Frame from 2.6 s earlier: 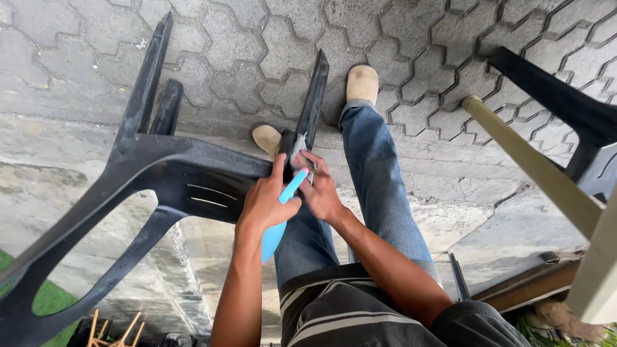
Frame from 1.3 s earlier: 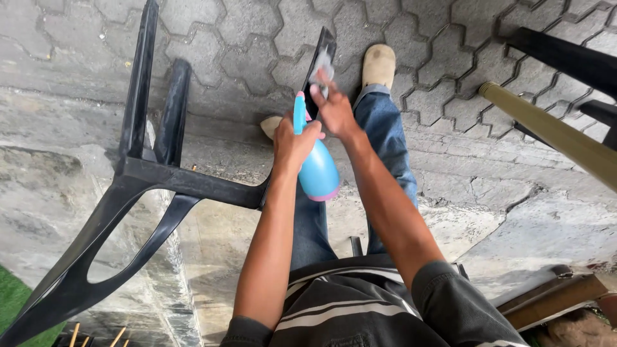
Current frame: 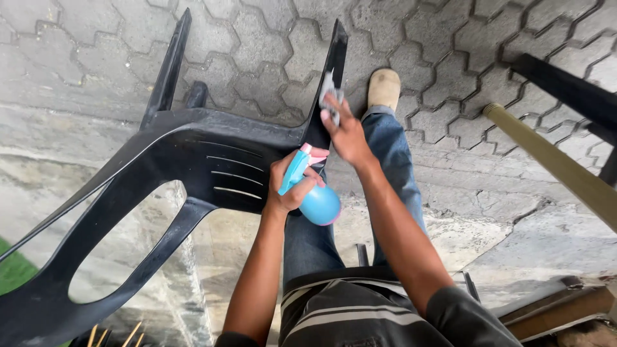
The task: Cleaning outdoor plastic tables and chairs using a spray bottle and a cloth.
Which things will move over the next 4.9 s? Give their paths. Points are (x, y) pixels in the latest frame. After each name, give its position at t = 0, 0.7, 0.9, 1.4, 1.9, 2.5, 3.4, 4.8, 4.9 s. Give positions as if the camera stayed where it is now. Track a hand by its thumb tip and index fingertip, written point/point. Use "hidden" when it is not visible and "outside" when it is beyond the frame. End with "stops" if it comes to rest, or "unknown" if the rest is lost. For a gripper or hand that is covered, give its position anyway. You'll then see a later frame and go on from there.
blue spray bottle: (313, 196) (285, 209) (284, 216) (301, 197) (316, 116) (265, 42) (293, 45) (275, 45) (268, 49)
gray cleaning cloth: (330, 96) (336, 89) (338, 144) (359, 85) outside outside (340, 47) (351, 4) outside
black plastic chair: (193, 169) (187, 133) (184, 131) (178, 91) outside outside outside outside outside
left hand: (309, 173)/(319, 149) (289, 190)/(286, 166) (291, 197)/(286, 176) (303, 184)/(301, 157) (315, 95)/(305, 49) (282, 25)/outside (288, 27)/outside (305, 39)/outside (306, 42)/outside
right hand: (325, 115)/(329, 96) (330, 118)/(333, 92) (327, 149)/(327, 140) (339, 76)/(338, 91) (399, 38)/(396, 19) (305, 50)/outside (323, 88)/(345, 53) (320, 21)/outside (322, 12)/outside

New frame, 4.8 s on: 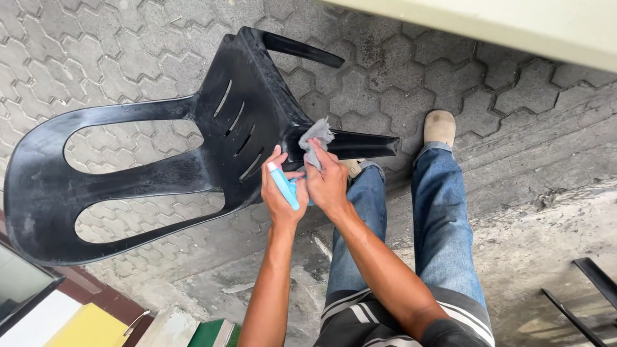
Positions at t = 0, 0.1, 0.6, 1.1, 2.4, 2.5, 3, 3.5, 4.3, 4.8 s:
blue spray bottle: (288, 190) (286, 194) (320, 234) (333, 312) outside outside outside outside outside outside
gray cleaning cloth: (316, 140) (308, 142) (353, 179) (326, 237) outside outside outside outside outside outside
black plastic chair: (212, 149) (205, 154) (219, 198) (253, 257) outside outside outside outside outside outside
left hand: (299, 177)/(284, 155) (300, 178)/(281, 158) (325, 230)/(318, 208) (322, 296)/(309, 284) outside outside outside outside outside outside
right hand: (307, 159)/(310, 140) (303, 157)/(303, 143) (347, 189)/(350, 179) (338, 242)/(334, 235) outside outside outside outside outside outside

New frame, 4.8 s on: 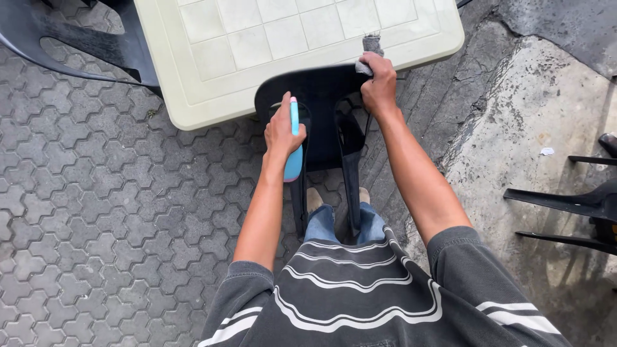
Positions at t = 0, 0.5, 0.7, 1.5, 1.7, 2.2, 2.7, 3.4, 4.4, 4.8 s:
blue spray bottle: (293, 150) (324, 184) (336, 201) (322, 223) (331, 222) (332, 211) (333, 191) (329, 197) (261, 129) (260, 128)
gray cleaning cloth: (369, 52) (355, 161) (361, 177) (350, 190) (360, 187) (360, 188) (355, 164) (360, 154) (326, 84) (332, 83)
black plastic chair: (318, 120) (324, 123) (324, 123) (319, 149) (325, 149) (316, 132) stops
left hand: (298, 126)/(289, 88) (326, 163)/(326, 147) (339, 181)/(337, 165) (319, 208)/(304, 192) (326, 207)/(314, 193) (327, 202)/(322, 189) (333, 182)/(330, 168) (327, 186)/(326, 174) (264, 120)/(266, 106) (266, 117)/(269, 106)
right hand: (367, 73)/(358, 59) (363, 157)/(356, 149) (365, 171)/(362, 168) (346, 196)/(351, 189) (358, 193)/(361, 187) (366, 183)/(357, 179) (368, 166)/(353, 156) (370, 153)/(362, 144) (304, 98)/(322, 79) (307, 99)/(324, 79)

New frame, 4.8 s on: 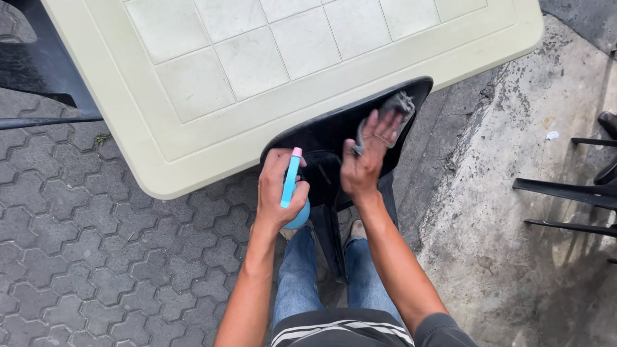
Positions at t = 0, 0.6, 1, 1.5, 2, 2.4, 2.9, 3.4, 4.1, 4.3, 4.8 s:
blue spray bottle: (294, 200) (337, 194) (392, 178) (413, 160) (445, 154) (432, 156) (432, 170) (422, 175) (419, 176) (417, 175) (395, 225)
gray cleaning cloth: (388, 116) (394, 106) (419, 101) (430, 108) (422, 114) (412, 132) (411, 162) (402, 151) (390, 132) (405, 162) (414, 193)
black plastic chair: (333, 159) (333, 159) (344, 154) (344, 158) (346, 161) (351, 157) (350, 159) (346, 161) (344, 158) (348, 159) (344, 167)
left hand: (300, 182)/(302, 163) (340, 179)/(343, 160) (396, 160)/(400, 139) (411, 147)/(415, 123) (442, 145)/(444, 125) (428, 142)/(426, 128) (428, 159)/(425, 135) (417, 169)/(414, 144) (416, 165)/(409, 144) (416, 164)/(415, 147) (396, 218)/(399, 201)
right hand: (347, 138)/(376, 110) (361, 134)/(386, 106) (400, 122)/(419, 95) (412, 124)/(432, 99) (408, 134)/(427, 110) (403, 150)/(414, 129) (407, 174)/(410, 160) (398, 164)/(403, 148) (389, 138)/(386, 130) (404, 179)/(405, 161) (419, 201)/(416, 186)

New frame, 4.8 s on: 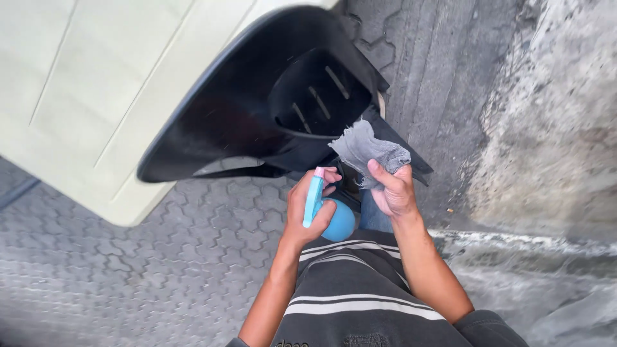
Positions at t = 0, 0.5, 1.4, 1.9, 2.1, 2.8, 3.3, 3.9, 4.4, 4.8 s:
blue spray bottle: (330, 212) (297, 248) (299, 218) (298, 229) (303, 241) (329, 249) (317, 241) (314, 237) (322, 232) (320, 244)
gray cleaning cloth: (366, 151) (272, 155) (297, 156) (330, 165) (339, 168) (301, 185) (306, 181) (322, 181) (355, 204) (361, 216)
left hand: (331, 202)/(334, 177) (299, 225)/(297, 213) (296, 205)/(294, 190) (297, 213)/(293, 199) (303, 222)/(299, 209) (323, 228)/(318, 212) (315, 222)/(315, 214) (316, 223)/(315, 213) (324, 217)/(323, 208) (321, 227)/(318, 218)
right hand: (371, 162)/(371, 138) (282, 165)/(272, 148) (304, 170)/(292, 155) (337, 171)/(338, 148) (344, 168)/(345, 156) (308, 197)/(295, 188) (313, 184)/(305, 169) (330, 199)/(318, 179) (359, 225)/(354, 205) (367, 231)/(358, 213)

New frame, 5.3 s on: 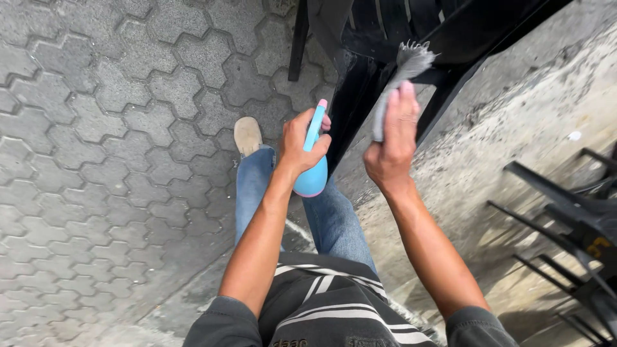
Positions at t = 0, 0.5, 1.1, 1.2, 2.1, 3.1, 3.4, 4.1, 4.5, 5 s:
blue spray bottle: (312, 166) (291, 134) (264, 98) (268, 88) outside (251, 63) (245, 85) (304, 145) (415, 202) (445, 196)
gray cleaning cloth: (405, 77) (349, 59) (332, 66) (335, 67) outside outside (334, 15) (345, 153) (449, 160) (467, 119)
left hand: (325, 135)/(325, 119) (308, 106)/(307, 93) (287, 61)/(289, 44) (294, 50)/(297, 32) outside (278, 30)/(289, 11) (272, 50)/(281, 35) (335, 122)/(339, 108) (439, 175)/(438, 161) (451, 165)/(447, 157)
right hand: (389, 127)/(396, 90) (329, 93)/(320, 60) (331, 57)/(338, 57) (333, 52)/(343, 47) outside (354, 22)/outside (325, 52)/(314, 18) (348, 162)/(340, 142) (454, 159)/(454, 153) (468, 122)/(466, 116)

